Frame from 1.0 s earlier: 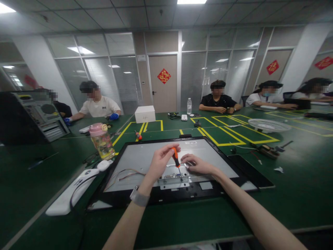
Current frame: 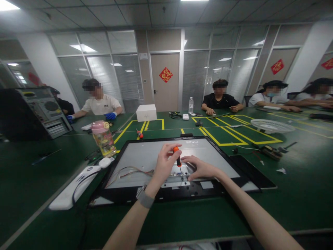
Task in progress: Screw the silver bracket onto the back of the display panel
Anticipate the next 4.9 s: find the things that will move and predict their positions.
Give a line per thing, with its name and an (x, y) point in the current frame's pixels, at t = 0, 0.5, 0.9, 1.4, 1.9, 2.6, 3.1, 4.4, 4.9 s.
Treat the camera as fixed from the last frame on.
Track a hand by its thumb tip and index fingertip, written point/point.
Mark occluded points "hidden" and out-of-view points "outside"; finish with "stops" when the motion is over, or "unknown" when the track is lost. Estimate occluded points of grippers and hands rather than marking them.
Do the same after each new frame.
left hand: (180, 151)/(182, 148) (176, 148)/(178, 144) (174, 147)/(177, 145) (173, 147)/(177, 146) (172, 146)/(177, 145) (173, 148)/(180, 145) (176, 149)/(182, 145) (174, 150)/(180, 148) (180, 153)/(181, 147)

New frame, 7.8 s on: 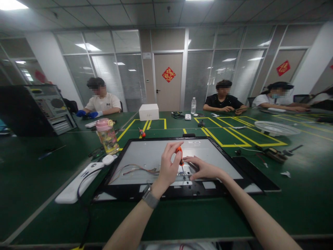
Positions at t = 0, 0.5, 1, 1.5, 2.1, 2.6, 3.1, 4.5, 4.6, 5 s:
left hand: (180, 152)/(185, 144) (177, 149)/(182, 140) (176, 148)/(180, 142) (179, 149)/(179, 142) (178, 148)/(182, 145) (176, 148)/(181, 144) (174, 148)/(181, 144) (178, 149)/(183, 147) stops

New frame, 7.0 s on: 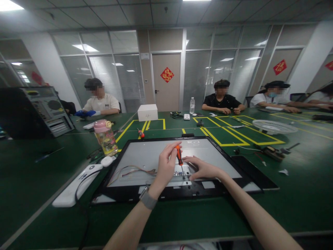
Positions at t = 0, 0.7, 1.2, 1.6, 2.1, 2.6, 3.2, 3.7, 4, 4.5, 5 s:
orange and black screwdriver: (180, 160) (178, 160) (178, 162) (179, 162) (181, 162) (181, 161) (168, 155) (162, 158) (164, 159) (163, 157) (139, 147)
left hand: (177, 149)/(182, 145) (176, 148)/(180, 141) (179, 149)/(182, 146) (178, 149)/(181, 146) (180, 149)/(184, 149) (181, 151)/(184, 146) (168, 149)/(163, 139) (166, 152)/(161, 142) (168, 154)/(163, 144) (165, 150)/(160, 141) (134, 139)/(125, 138)
right hand: (190, 181)/(182, 162) (190, 181)/(181, 162) (189, 181)/(181, 163) (190, 181)/(181, 163) (190, 181)/(182, 162) (190, 181)/(181, 162) (189, 181)/(182, 162) (189, 181)/(182, 162) (189, 181)/(182, 162) (190, 181)/(182, 162) (168, 181)/(164, 183)

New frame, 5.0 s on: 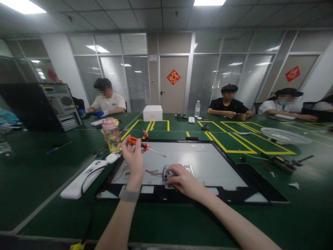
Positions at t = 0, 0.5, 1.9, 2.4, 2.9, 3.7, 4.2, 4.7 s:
orange and black screwdriver: (145, 147) (148, 147) (149, 147) (149, 148) (151, 149) (168, 160) (169, 161) (166, 162)
left hand: (140, 139)/(132, 137) (143, 139)/(134, 137) (144, 139)/(136, 137) (145, 139)/(137, 137) (150, 140)/(142, 136) (172, 154)/(168, 143) (174, 157)/(170, 146) (166, 148)/(170, 148)
right hand: (170, 183)/(167, 185) (170, 181)/(170, 183) (176, 177)/(173, 179) (170, 181)/(171, 183) (173, 182)/(171, 186) (192, 165)/(188, 165) (190, 166)/(188, 165) (193, 183)/(188, 166)

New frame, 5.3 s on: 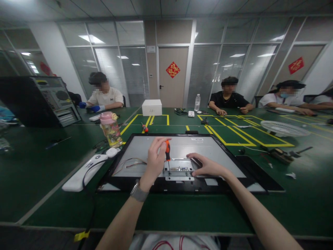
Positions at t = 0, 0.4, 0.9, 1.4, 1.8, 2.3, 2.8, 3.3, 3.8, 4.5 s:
left hand: (167, 142)/(172, 141) (173, 146)/(172, 143) (169, 143)/(172, 143) (166, 141)/(171, 141) (168, 142)/(174, 141) (165, 140)/(170, 141) (167, 141)/(171, 140) (169, 143)/(172, 142) (168, 142)/(166, 155) (167, 141)/(169, 140)

